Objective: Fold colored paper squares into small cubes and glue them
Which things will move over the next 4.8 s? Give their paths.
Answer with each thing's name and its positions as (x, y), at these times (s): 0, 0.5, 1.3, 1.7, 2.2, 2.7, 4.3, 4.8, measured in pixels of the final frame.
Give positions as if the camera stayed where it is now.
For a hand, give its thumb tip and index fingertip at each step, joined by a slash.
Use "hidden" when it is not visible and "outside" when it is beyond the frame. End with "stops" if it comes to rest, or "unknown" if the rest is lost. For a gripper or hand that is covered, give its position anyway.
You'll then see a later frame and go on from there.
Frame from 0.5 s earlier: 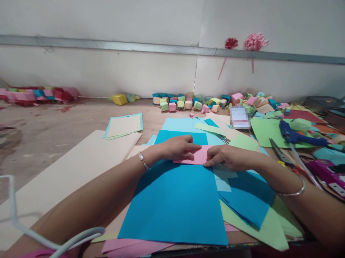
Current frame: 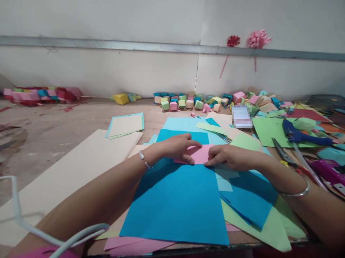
pink paper square: (197, 154) (195, 154) (205, 148) (203, 129) (202, 152) (205, 139) (211, 138) (183, 131)
left hand: (194, 164)/(201, 147) (166, 164)/(192, 141) (192, 149)/(193, 152) (191, 125)/(191, 130) (196, 126)/(192, 131) (200, 141)/(199, 127) (215, 141)/(205, 124) (185, 118)/(193, 126)
right hand: (213, 164)/(204, 169) (217, 162)/(204, 168) (221, 142)/(206, 136) (217, 139)/(208, 133) (208, 155)/(214, 158) (208, 144)/(216, 152) (205, 150)/(210, 142) (221, 139)/(215, 118)

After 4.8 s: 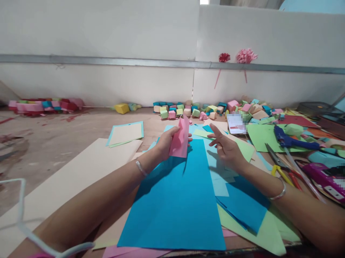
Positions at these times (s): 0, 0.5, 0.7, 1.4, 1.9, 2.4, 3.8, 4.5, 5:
pink paper square: (181, 139) (197, 141) (194, 143) (196, 140) (197, 145) (198, 151) (197, 151) (196, 156) (196, 155)
left hand: (182, 127)/(190, 134) (191, 133)/(192, 131) (191, 144)/(189, 129) (189, 125)/(190, 133) (190, 144)/(190, 145) (191, 148)/(193, 149) (181, 154)/(180, 159) (186, 162)/(184, 165) (191, 160)/(189, 165)
right hand: (217, 145)/(210, 126) (207, 150)/(203, 153) (211, 147)/(205, 150) (212, 142)/(216, 149) (212, 140)/(216, 148) (213, 140)/(212, 140) (210, 154)/(212, 158) (208, 162)/(213, 165) (206, 165)/(206, 168)

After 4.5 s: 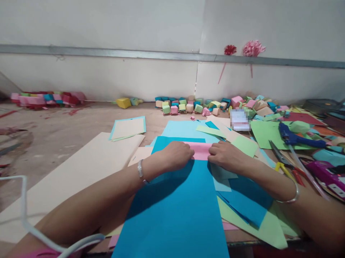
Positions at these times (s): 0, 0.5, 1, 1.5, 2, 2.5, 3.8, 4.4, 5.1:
left hand: (188, 157)/(186, 160) (193, 156)/(191, 160) (190, 151)/(191, 153) (193, 152)/(191, 148) (197, 156)/(185, 141) (195, 153)/(192, 149) (194, 152)/(187, 144) (194, 155)/(180, 151) (191, 146)/(192, 138)
right hand: (211, 158)/(215, 161) (208, 161)/(208, 164) (216, 160)/(210, 166) (216, 161)/(209, 165) (217, 161)/(210, 165) (216, 162)/(210, 166) (211, 151)/(212, 151) (205, 153)/(198, 144) (204, 154)/(194, 148)

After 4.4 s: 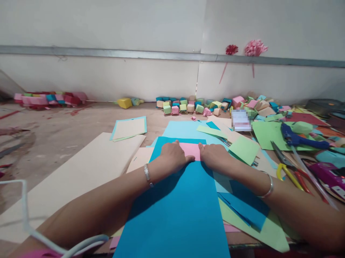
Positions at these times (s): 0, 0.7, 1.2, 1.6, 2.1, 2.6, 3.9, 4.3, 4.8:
pink paper square: (193, 151) (194, 152) (197, 152) (194, 144) (192, 134) (187, 146) (198, 145) (196, 152) (192, 151)
left hand: (195, 156)/(181, 152) (192, 147)/(193, 138) (192, 147)/(194, 139) (169, 121)/(175, 120) (190, 134)/(198, 130) (192, 135)/(198, 148) (186, 131)/(191, 125) (191, 179)/(191, 173) (189, 179)/(190, 174)

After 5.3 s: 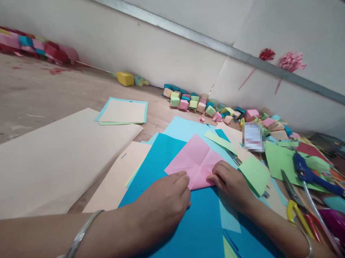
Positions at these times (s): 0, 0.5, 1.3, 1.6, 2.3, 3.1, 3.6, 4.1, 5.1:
pink paper square: (197, 164) (195, 164) (195, 164) (196, 163) (194, 164) (196, 162) (196, 164) (199, 157) (197, 167)
left hand: (187, 200)/(188, 199) (188, 196)/(183, 202) (193, 207)/(190, 195) (191, 207)/(192, 193) (192, 213)/(187, 201) (205, 215)/(209, 186) (196, 209)/(181, 210) (197, 235)/(191, 214) (183, 182)/(180, 187)
right hand: (209, 175)/(216, 182) (206, 174)/(216, 182) (207, 174)/(216, 183) (206, 174)/(216, 182) (202, 180)/(213, 178) (220, 183)/(219, 178) (220, 182)/(219, 178) (231, 164)/(225, 164) (212, 201)/(207, 201)

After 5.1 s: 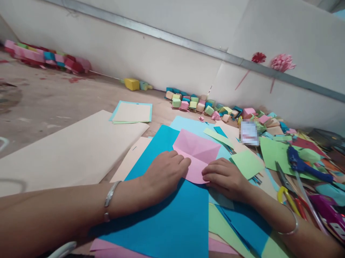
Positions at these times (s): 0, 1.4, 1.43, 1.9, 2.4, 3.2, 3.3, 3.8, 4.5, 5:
pink paper square: (195, 156) (197, 158) (197, 158) (196, 157) (197, 157) (200, 158) (199, 158) (201, 158) (201, 169) (196, 163)
left hand: (183, 168)/(181, 173) (194, 189)/(188, 190) (194, 189)/(187, 190) (196, 193)/(196, 185) (196, 193)/(198, 184) (202, 207)/(202, 184) (201, 204)/(198, 187) (191, 180)/(189, 182) (188, 170)/(183, 165) (186, 172)/(185, 165)
right hand: (208, 183)/(204, 183) (200, 164)/(210, 169) (200, 164)/(210, 168) (200, 164)/(209, 168) (199, 169)/(209, 165) (213, 175)/(220, 167) (214, 174)/(220, 167) (221, 161)/(218, 164) (212, 179)/(208, 178) (202, 169)/(208, 175)

